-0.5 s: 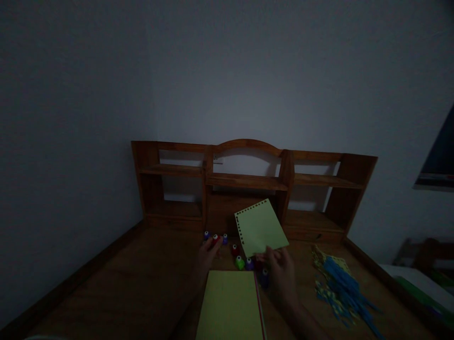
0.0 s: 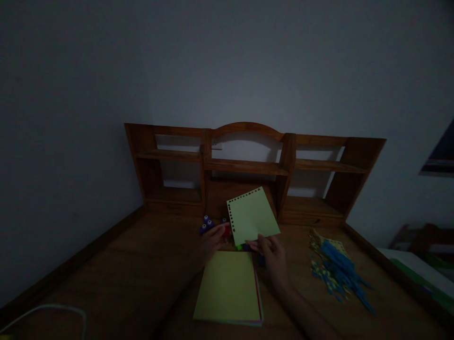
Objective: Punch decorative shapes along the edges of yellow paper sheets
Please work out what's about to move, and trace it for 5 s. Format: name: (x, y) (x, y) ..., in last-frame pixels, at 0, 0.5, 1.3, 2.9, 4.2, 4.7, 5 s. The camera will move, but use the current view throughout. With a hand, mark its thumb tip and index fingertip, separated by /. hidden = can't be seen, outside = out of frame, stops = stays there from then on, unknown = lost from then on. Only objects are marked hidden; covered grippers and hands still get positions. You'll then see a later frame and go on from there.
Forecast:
yellow paper sheet with punched edges: (253, 216) (250, 216) (249, 222) (248, 225) (250, 226) stops
left hand: (225, 229)/(230, 224) (229, 236)/(231, 231) (228, 235)/(230, 233) (232, 242)/(234, 240) (232, 242)/(233, 240) (231, 240)/(233, 236) (224, 231)/(226, 230)
right hand: (262, 236)/(260, 242) (260, 237)/(257, 241) (250, 243)/(249, 245) (250, 245)/(250, 257) (247, 249)/(244, 251) (251, 246)/(249, 256) (252, 245)/(251, 256)

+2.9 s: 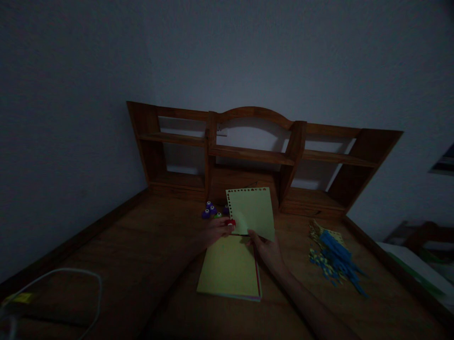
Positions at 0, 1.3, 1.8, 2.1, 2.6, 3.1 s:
small red craft punch: (230, 223) (230, 222) (229, 221) (227, 218) (220, 216) (214, 216)
left hand: (234, 227)/(236, 225) (235, 226)/(236, 225) (234, 224)/(235, 221) (227, 216)/(228, 215) (220, 212)/(222, 212) (214, 208)/(217, 210)

